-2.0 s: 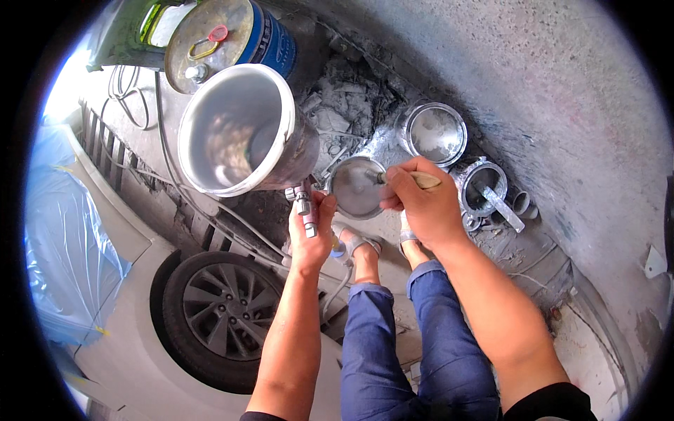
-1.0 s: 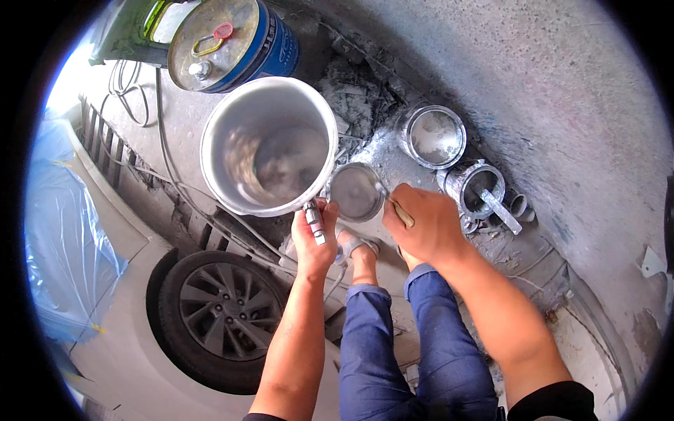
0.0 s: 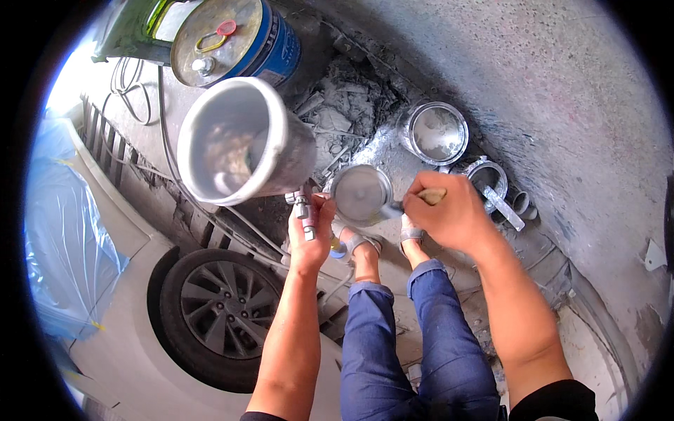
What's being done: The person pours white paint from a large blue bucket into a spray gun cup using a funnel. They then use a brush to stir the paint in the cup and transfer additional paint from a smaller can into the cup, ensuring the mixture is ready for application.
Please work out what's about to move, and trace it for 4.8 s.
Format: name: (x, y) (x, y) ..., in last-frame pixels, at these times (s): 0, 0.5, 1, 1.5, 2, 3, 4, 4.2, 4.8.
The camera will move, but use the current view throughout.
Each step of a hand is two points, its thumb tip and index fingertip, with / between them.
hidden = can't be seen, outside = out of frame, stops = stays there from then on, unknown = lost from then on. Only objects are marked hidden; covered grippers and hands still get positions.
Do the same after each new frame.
spray gun with white cup: (261, 156) (257, 157) (284, 148) (267, 154) (253, 160) (268, 187) (279, 207) (269, 202) (267, 189)
small wooden-handled paintbrush: (406, 205) (386, 226) (396, 189) (385, 198) (397, 179) (405, 204) (523, 207) (521, 202) (516, 189)
round spray cup lid: (361, 195) (359, 200) (362, 199) (358, 198) (346, 189) (364, 211) (502, 182) (506, 204) (493, 197)
left hand: (332, 203)/(330, 205) (326, 204)/(324, 208) (334, 206)/(329, 208) (328, 207)/(326, 213) (317, 203)/(316, 208) (332, 224)/(330, 230) (322, 229)/(320, 240) (317, 229)/(316, 229) (300, 229)/(285, 215)
right hand: (409, 196)/(416, 199) (387, 226)/(386, 215) (395, 199)/(400, 191) (390, 213)/(392, 200) (419, 179)/(410, 181) (394, 226)/(401, 210) (517, 202)/(525, 198) (519, 221)/(526, 217) (494, 208)/(503, 197)

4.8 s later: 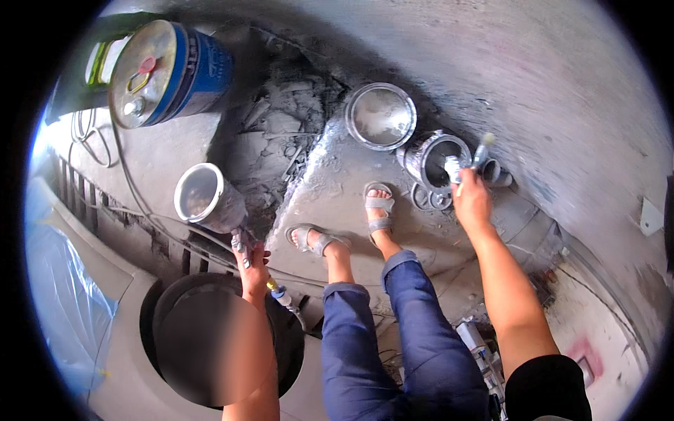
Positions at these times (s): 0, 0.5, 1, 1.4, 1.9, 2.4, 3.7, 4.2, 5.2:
spray gun with white cup: (221, 210) (229, 200) (229, 202) (245, 210) (263, 235) (255, 228) (311, 237) (313, 242) (266, 261)
small wooden-handled paintbrush: (479, 160) (489, 158) (476, 161) (478, 163) (480, 165) (499, 185) (450, 204) (439, 204) (466, 211)
round spray cup lid: (454, 173) (463, 170) (455, 177) (454, 177) (457, 180) (464, 182) (409, 208) (398, 207) (434, 202)
left hand: (260, 244)/(244, 232) (263, 235)/(258, 230) (263, 237)/(255, 236) (271, 244)/(256, 237) (274, 255)/(267, 256) (277, 256)/(273, 267) (309, 295)/(304, 290) (313, 300)/(307, 298) (309, 287)/(302, 291)
right hand: (457, 184)/(465, 171) (462, 184)/(469, 170) (460, 187)/(466, 174) (462, 190)/(469, 178) (459, 193)/(465, 182) (468, 192)/(482, 186) (426, 224)/(433, 214) (417, 221)/(422, 211) (454, 214)/(454, 204)

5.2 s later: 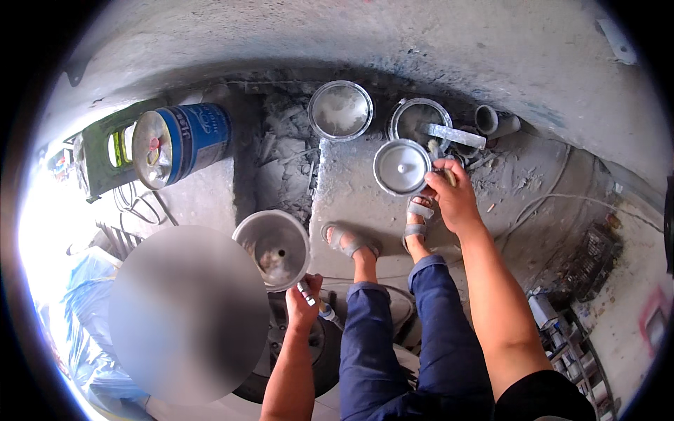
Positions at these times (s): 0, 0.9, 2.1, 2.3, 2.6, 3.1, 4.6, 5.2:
spray gun with white cup: (277, 259) (286, 257) (282, 245) (285, 239) (260, 215) (255, 223) (205, 275) (241, 253)
small wooden-handled paintbrush: (442, 165) (455, 155) (450, 102) (454, 106) (454, 107) (451, 119) (214, 136) (281, 88)
round spray cup lid: (402, 167) (412, 163) (440, 127) (442, 130) (440, 132) (442, 145) (237, 250) (262, 237)
left hand: (318, 277)/(315, 282) (317, 270)/(317, 275) (301, 267)/(292, 262) (302, 263)/(294, 258) (290, 244)/(284, 243) (286, 252)/(277, 252) (232, 271)/(239, 275) (258, 255)/(260, 257)
right hand: (426, 172)/(428, 163) (439, 169)/(444, 159) (445, 144)/(440, 131) (447, 147)/(444, 133) (447, 148)/(445, 134) (454, 151)/(453, 140) (233, 158)/(222, 135) (289, 97)/(297, 99)

